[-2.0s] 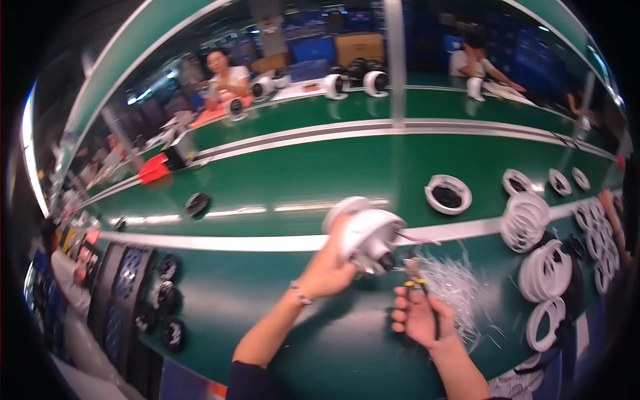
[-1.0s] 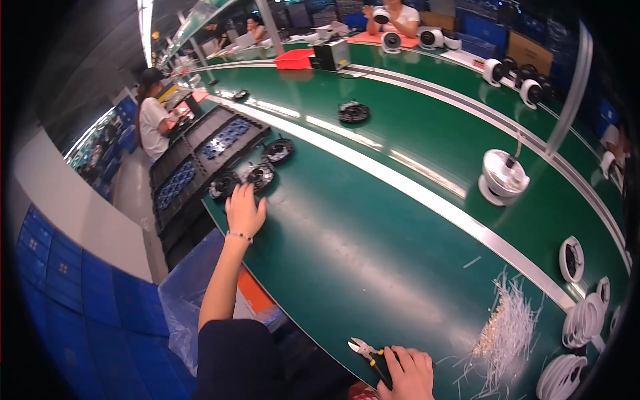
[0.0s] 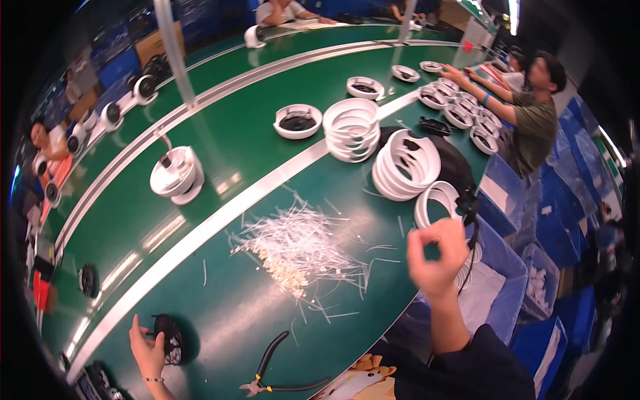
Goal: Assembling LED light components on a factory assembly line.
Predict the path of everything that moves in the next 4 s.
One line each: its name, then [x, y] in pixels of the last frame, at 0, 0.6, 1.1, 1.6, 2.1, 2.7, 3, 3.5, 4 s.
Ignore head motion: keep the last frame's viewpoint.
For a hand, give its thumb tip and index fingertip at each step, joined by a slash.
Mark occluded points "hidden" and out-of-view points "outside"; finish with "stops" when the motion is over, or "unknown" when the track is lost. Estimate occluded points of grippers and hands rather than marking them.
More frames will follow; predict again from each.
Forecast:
black disc with circuit board: [173, 339] [167, 321] [167, 307] [165, 317] [166, 315] [225, 305] [228, 305] [237, 313] [229, 306]
white plastic ring: [439, 207] [452, 215] [262, 347] [259, 355] [241, 327] [238, 296] [238, 304] [242, 312] [233, 304]
left hand: [157, 340]/[138, 318] [152, 318]/[141, 302] [173, 301]/[161, 287] [175, 307]/[164, 298] [172, 310]/[159, 300] [190, 289]/[228, 270] [198, 289]/[226, 273] [185, 292]/[236, 278] [201, 302]/[224, 278]
right hand: [410, 239]/[419, 243] [442, 228]/[445, 223] [308, 362]/[294, 365] [287, 391]/[230, 346] [259, 364]/[218, 296] [250, 337]/[239, 252] [247, 342]/[232, 264] [261, 348]/[223, 279] [244, 342]/[228, 269]

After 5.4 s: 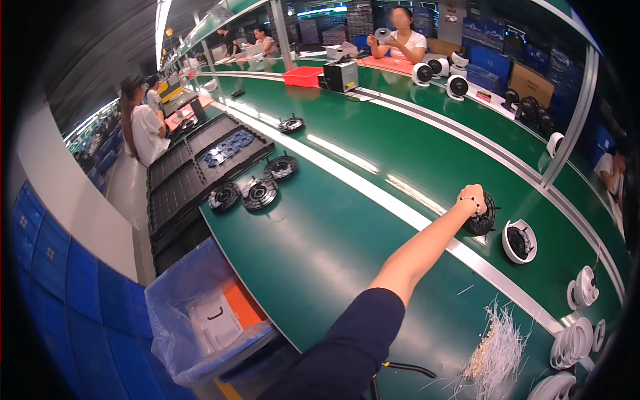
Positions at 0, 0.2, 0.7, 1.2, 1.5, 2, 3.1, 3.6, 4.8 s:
black disc with circuit board: [480, 214] [464, 225] [425, 250] [382, 234] [391, 241] [462, 301] [431, 325] [430, 335] [437, 335]
white plastic ring: hidden [464, 362] [410, 340] [405, 323] [412, 329] [464, 318] [437, 328] [434, 336] [439, 336]
left hand: [478, 207]/[475, 196] [457, 218]/[457, 215] [409, 229]/[419, 229] [394, 231]/[408, 230] [399, 229]/[409, 229] [460, 289]/[482, 294] [455, 283]/[475, 309] [455, 288]/[469, 319] [454, 305]/[464, 325]

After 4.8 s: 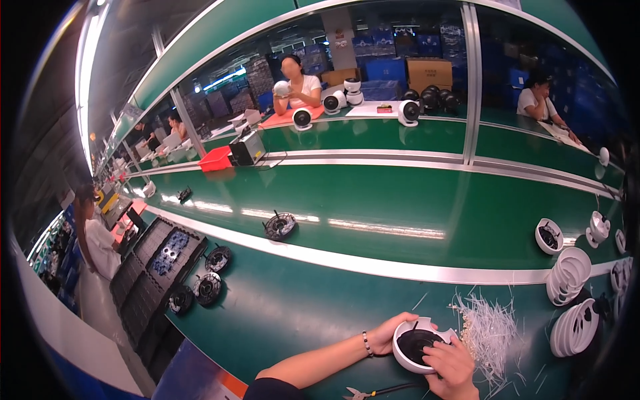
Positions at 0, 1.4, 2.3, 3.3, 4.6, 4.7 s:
black disc with circuit board: [419, 346] [512, 225] stops
black disc with circuit board: [280, 226] [280, 226] [328, 230] [382, 309] [395, 307] [400, 321]
white plastic ring: [421, 346] [512, 226] stops
white plastic ring: [583, 326] [583, 326] [583, 326] [586, 307] [451, 333] [433, 330]
left hand: [415, 317]/[435, 328] [440, 311]/[448, 284] [318, 225]/[319, 215] [367, 285]/[385, 288] [387, 293]/[397, 284] [396, 307]/[406, 296]
right hand: [430, 367]/[427, 357] [411, 375]/[420, 354] [505, 360]/[514, 348] [582, 315]/[583, 317] [424, 367]/[474, 308] [412, 361]/[466, 304]

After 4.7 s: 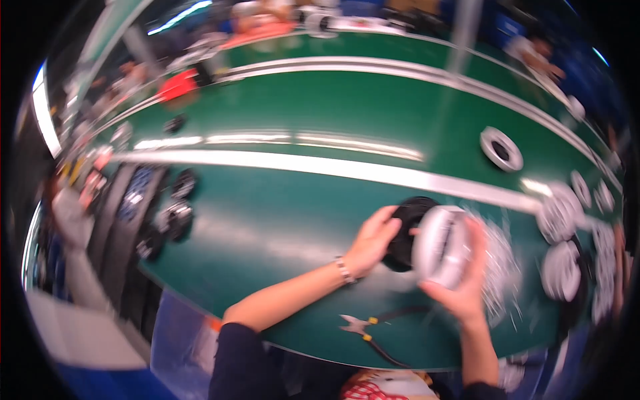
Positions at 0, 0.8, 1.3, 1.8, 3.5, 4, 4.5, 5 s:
black disc with circuit board: [408, 233] [440, 254] [435, 248] [434, 244] [467, 149] stops
black disc with circuit board: [151, 244] [151, 244] [151, 244] [151, 244] [169, 269] [200, 270] [357, 195] [376, 196]
white plastic ring: [442, 247] [424, 254] [424, 252] [425, 243] [468, 149] stops
white plastic ring: [565, 270] [565, 270] [565, 270] [565, 270] [565, 270] [575, 254] [410, 249] [402, 248]
left hand: [396, 217]/[404, 206] [381, 237]/[417, 229] [399, 256]/[422, 236] [394, 213]/[413, 216] [211, 258]/[206, 247] [191, 267]/[173, 253] [335, 212]/[323, 193] [359, 217]/[344, 184]
right hand: [421, 284]/[477, 219] [384, 288]/[451, 228] [383, 287]/[461, 234] [410, 299]/[469, 247] unknown

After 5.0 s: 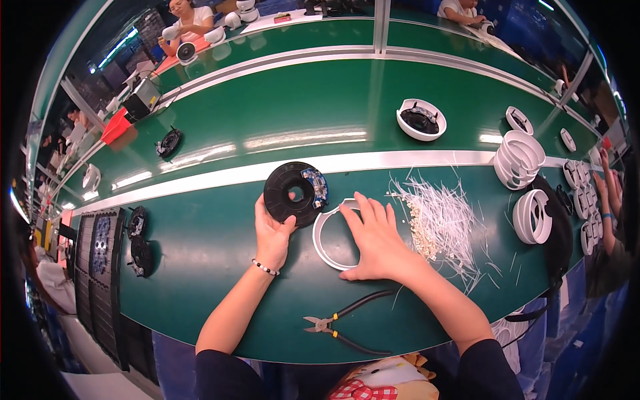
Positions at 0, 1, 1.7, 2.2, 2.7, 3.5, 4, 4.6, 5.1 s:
black disc with circuit board: [296, 194] [391, 222] [377, 223] [382, 223] [383, 224] [376, 232] [374, 228] [387, 138] [401, 108]
white plastic ring: [347, 235] [376, 229] [370, 236] [370, 235] [373, 236] [369, 238] [370, 233] [383, 139] [401, 108]
left hand: [294, 216]/[272, 189] [326, 203]/[364, 204] [328, 206]/[365, 210] [325, 211]/[361, 209] [326, 212]/[360, 213] [315, 204]/[370, 213] [330, 221]/[364, 213] [327, 132]/[342, 131] [319, 89]/[318, 79]
right hand: [347, 273]/[347, 205] [357, 283]/[395, 195] [355, 287]/[391, 205] [357, 283]/[392, 201] [360, 288]/[384, 208] [363, 289]/[379, 208] [349, 283]/[382, 204] [524, 223]/[538, 208] [539, 226]/[540, 228]

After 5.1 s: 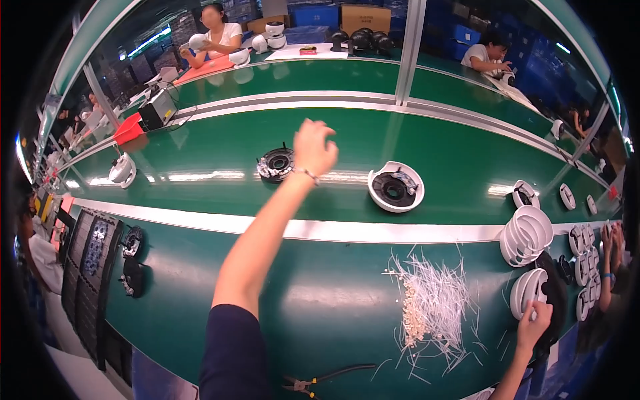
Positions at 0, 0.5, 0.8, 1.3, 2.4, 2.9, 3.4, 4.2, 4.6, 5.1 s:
black disc with circuit board: [277, 165] [292, 176] [281, 197] [289, 242] [367, 325] [357, 325] [353, 323] [351, 223] [318, 208] [318, 208]
black disc with circuit board: [132, 277] [132, 277] [132, 277] [132, 277] [132, 277] [132, 277] [132, 277] [132, 277] [132, 277] [147, 274]
white plastic ring: [534, 293] [362, 324] [324, 323] [322, 335] [372, 329] [358, 329] [355, 325] [353, 224] [320, 207] [320, 207]
white plastic ring: [523, 296] [523, 296] [523, 296] [523, 296] [523, 296] [523, 296] [523, 296] [523, 296] [527, 289] [549, 280]
left hand: [331, 143]/[332, 133] [290, 172]/[271, 158] [279, 196]/[274, 185] [285, 238]/[281, 217] [330, 271]/[369, 277] [328, 277]/[366, 281] [328, 289]/[363, 282] [318, 193]/[339, 194] [269, 182]/[259, 173] [165, 283]/[150, 275]
right hand: [533, 303]/[533, 305] [377, 361]/[378, 357] [347, 349]/[342, 341] [321, 349]/[333, 282] [330, 345]/[398, 282] [337, 351]/[379, 284] [331, 345]/[384, 279] [492, 317]/[510, 299] [518, 302]/[522, 298] [536, 300]/[541, 294]

